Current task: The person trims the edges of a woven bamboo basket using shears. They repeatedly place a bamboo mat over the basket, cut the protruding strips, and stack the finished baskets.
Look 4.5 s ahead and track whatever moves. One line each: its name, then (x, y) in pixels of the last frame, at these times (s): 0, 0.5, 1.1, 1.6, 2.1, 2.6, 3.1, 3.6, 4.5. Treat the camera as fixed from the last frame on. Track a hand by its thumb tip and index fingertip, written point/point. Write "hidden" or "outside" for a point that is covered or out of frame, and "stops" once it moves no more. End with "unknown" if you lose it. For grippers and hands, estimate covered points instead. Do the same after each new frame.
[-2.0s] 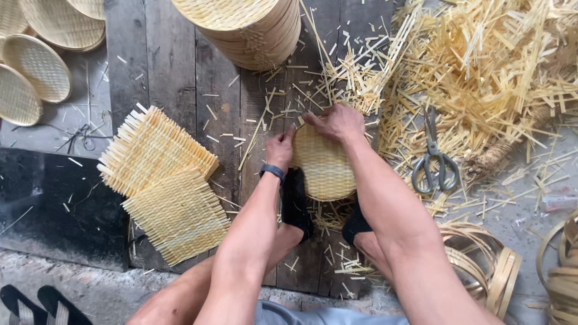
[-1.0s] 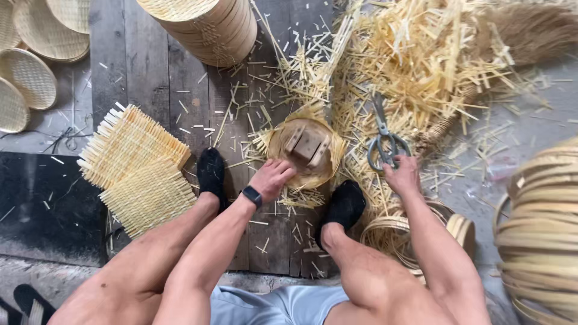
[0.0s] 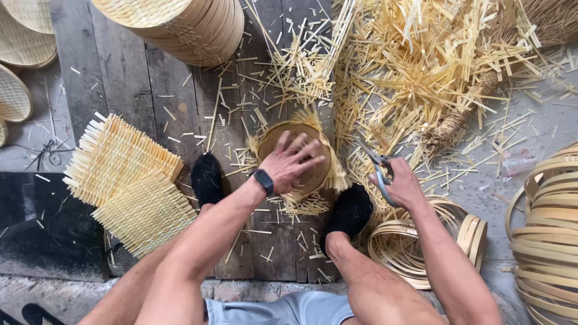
round woven bamboo basket: (294, 159) (295, 155) (301, 154) (307, 154) (307, 153) (312, 158) (316, 149) (316, 154) (312, 161)
round wooden mold: (294, 159) (296, 155) (301, 155) (307, 155) (308, 155) (313, 160) (317, 150) (317, 154) (312, 161)
large metal shears: (377, 164) (352, 152) (361, 142) (355, 144) (351, 138) (364, 145) (371, 147) stops
left hand: (295, 184)/(326, 154) (321, 165)/(291, 135) (320, 174)/(308, 135) (320, 174)/(293, 133) (308, 182)/(304, 132) (310, 183)/(322, 133) (313, 176)/(319, 129) (332, 171)/(314, 128) (318, 186)/(332, 148)
right hand: (370, 177)/(385, 166) (368, 161)/(374, 156) (365, 151)/(383, 148) (365, 156)/(380, 150) (366, 153)/(377, 145) (373, 152)/(379, 145) (382, 146)/(383, 144) (385, 155)/(387, 148) (381, 154)/(388, 149)

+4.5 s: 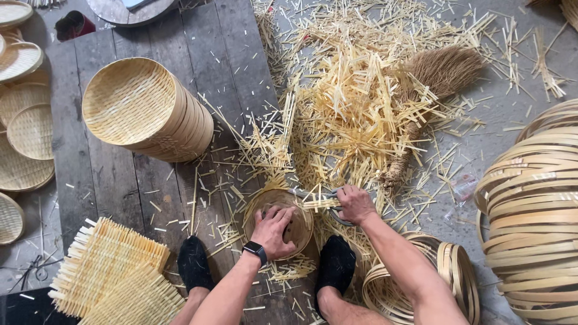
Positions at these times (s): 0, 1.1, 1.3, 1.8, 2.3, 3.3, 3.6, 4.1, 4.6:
round wooden mold: (278, 223) (250, 225) (246, 228) (244, 223) (268, 233) (273, 238) (272, 250) (264, 245) (237, 262)
large metal shears: (331, 200) (315, 195) (318, 197) (317, 198) (351, 175) stops
left hand: (289, 245)/(293, 208) (292, 245)/(279, 207) (289, 249)/(280, 207) (284, 252)/(290, 214) (280, 195)/(274, 192) (253, 212)/(250, 210) (252, 217)/(248, 217) (265, 245)/(270, 244) (273, 250)/(273, 246)
right hand: (341, 202)/(345, 196) (328, 201)/(331, 193) (336, 196)/(336, 193) (332, 199)/(337, 195) (322, 212)/(324, 204) (312, 222)/(313, 220) (312, 223)/(313, 224) (310, 231)/(311, 238) (304, 239)/(303, 236)

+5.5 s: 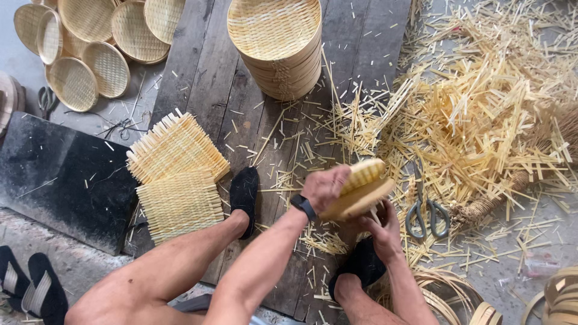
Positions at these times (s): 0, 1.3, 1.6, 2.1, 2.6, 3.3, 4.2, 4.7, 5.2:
round woven bamboo basket: (354, 177) (316, 176) (331, 182) (359, 165) (275, 20) (275, 32) hidden hidden (272, 42)
round wooden mold: (359, 200) (366, 197) (373, 193) (344, 185) stops
square woven bamboo mat: (181, 204) (181, 204) (181, 204) (181, 204) (181, 204) (181, 204) (176, 210) (177, 216) (177, 225)
left hand: (345, 171)/(351, 174) (293, 138)/(297, 142) (320, 144)/(318, 140) (329, 197)/(344, 190) (275, 53)/(288, 49) (279, 65)/(285, 44) (189, 184)/(187, 169) (172, 190)/(176, 171) (179, 209)/(177, 200)
right hand: (361, 222)/(376, 199) (371, 220)/(365, 206) (371, 219)/(367, 212) (368, 230)/(367, 225) (369, 229)/(368, 226) (370, 229)/(369, 225) (368, 228)/(369, 225) (365, 231)/(366, 227) (383, 235)/(380, 230)

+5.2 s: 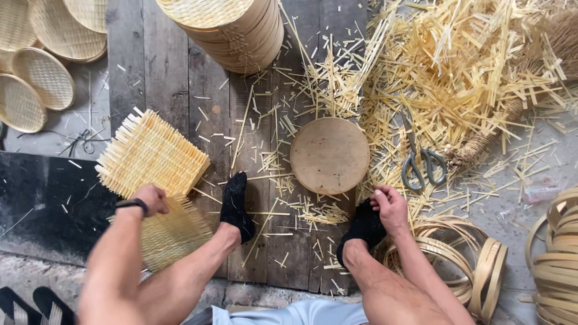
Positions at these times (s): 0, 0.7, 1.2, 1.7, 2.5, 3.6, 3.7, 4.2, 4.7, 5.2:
square woven bamboo mat: (170, 231) (330, 164) (335, 151) (338, 150) (338, 159) stops
thin bamboo hoop: hidden hidden hidden hidden (495, 196) (368, 179) (356, 178) (340, 165) (332, 163) (332, 161)
small bunch of bamboo hoops: hidden hidden hidden hidden (482, 191) (466, 188) stops
left hand: (168, 213)/(164, 205) (336, 221)/(350, 204) (289, 150)/(284, 144) (287, 153)/(278, 141) (250, 138)/(231, 128) (310, 135)/(320, 152) (297, 128)/(300, 147) (283, 129)/(292, 141) (295, 159)/(291, 147) (292, 159)/(289, 138)
right hand: (379, 191)/(375, 186) (367, 170)/(368, 161) (367, 163)/(374, 152) (430, 202)/(468, 198) (458, 213)/(463, 211) (441, 147)/(430, 132) (411, 149)/(400, 134) (398, 157)/(393, 135) (375, 164)/(377, 156) (374, 164)/(378, 160)

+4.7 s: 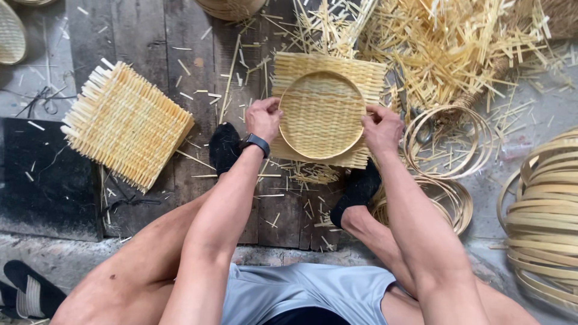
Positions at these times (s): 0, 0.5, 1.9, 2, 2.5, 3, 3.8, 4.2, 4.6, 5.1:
square woven bamboo mat: (325, 110) (325, 110) (329, 102) (333, 100) (329, 95) (323, 103) (323, 105) (317, 110) (342, 97) (313, 108)
thin bamboo hoop: (322, 116) (322, 113) (329, 110) (330, 108) (328, 99) (322, 105) (323, 107) (317, 112) (340, 98) hidden
left hand: (282, 112)/(279, 99) (279, 111)/(276, 89) (325, 73)/(323, 62) (326, 69)/(326, 62) (328, 61)/(326, 60) (328, 55)/(316, 69) (292, 79)/(287, 80) (290, 81)/(287, 86) (334, 77)/(326, 55) (301, 149)/(307, 143)
right hand: (366, 115)/(368, 107) (365, 115)/(368, 111) (295, 155)/(301, 115) (295, 142)/(297, 114) (337, 67)/(340, 55) (348, 61)/(340, 73) (302, 58)/(313, 62) (307, 56)/(318, 61) (461, 150)/(465, 144) (400, 155)/(413, 148)

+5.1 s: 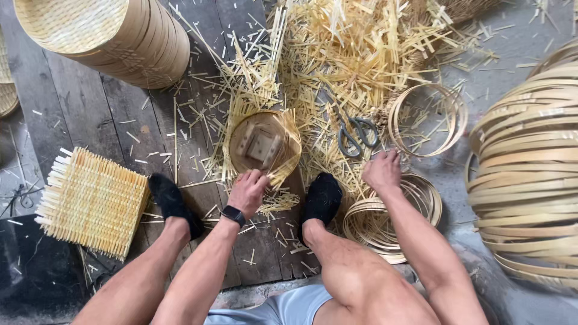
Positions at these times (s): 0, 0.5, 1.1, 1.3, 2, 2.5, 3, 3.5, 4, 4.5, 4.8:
round wooden mold: (261, 144) (269, 146) (266, 149) (267, 150) (264, 157) (264, 155) (268, 152) (269, 152) (273, 154) (274, 156) (269, 152)
large metal shears: (346, 123) (356, 140) (317, 156) (310, 143) (339, 120) (333, 159) (326, 143) (327, 140) (324, 136) (320, 137) (328, 143)
square woven bamboo mat: (264, 146) (269, 147) (266, 149) (268, 149) (266, 157) (265, 155) (268, 153) (269, 154) (271, 152) (273, 153) (268, 149)
left hand: (264, 185)/(267, 179) (288, 163)/(249, 127) (280, 176)/(259, 129) (280, 176)/(261, 130) (265, 184)/(268, 140) (269, 170)/(257, 132) (290, 168)/(271, 138) (282, 175)/(282, 141) (281, 174)/(262, 129) (270, 178)/(277, 132) (284, 177)/(261, 130)
right hand: (371, 163)/(383, 152) (358, 167)/(367, 155) (306, 149)/(308, 159) (308, 157)/(316, 168) (325, 150)/(319, 149) (329, 168)/(351, 172) (339, 150)/(348, 147) (331, 145)/(349, 140) (331, 146)/(345, 137) (329, 141)/(340, 134) (336, 143)/(347, 139)

